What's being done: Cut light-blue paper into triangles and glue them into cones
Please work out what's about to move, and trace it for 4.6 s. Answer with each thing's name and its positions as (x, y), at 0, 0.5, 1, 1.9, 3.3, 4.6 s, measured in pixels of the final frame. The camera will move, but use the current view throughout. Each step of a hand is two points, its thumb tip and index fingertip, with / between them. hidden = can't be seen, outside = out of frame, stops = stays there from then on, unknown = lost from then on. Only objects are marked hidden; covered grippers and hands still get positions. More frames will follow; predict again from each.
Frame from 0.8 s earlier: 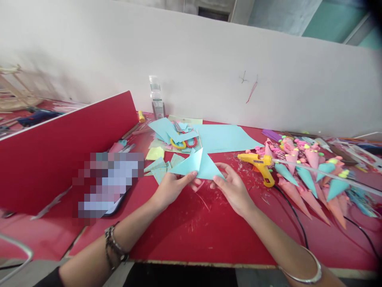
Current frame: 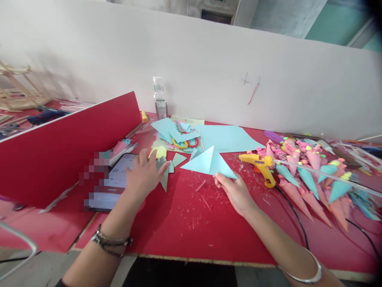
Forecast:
folded light-blue paper: (209, 163) (214, 162) (208, 165) (205, 175) (205, 171) (212, 177)
left hand: (168, 162)/(158, 151) (197, 182)/(200, 180) (199, 175)/(194, 183) (200, 186)/(201, 190) (203, 181)/(202, 181) (199, 178)/(199, 181)
right hand: (217, 174)/(218, 182) (221, 171)/(219, 178) (215, 174)/(216, 180) (209, 184)/(209, 185) (214, 177)/(216, 175) (216, 177)/(217, 168)

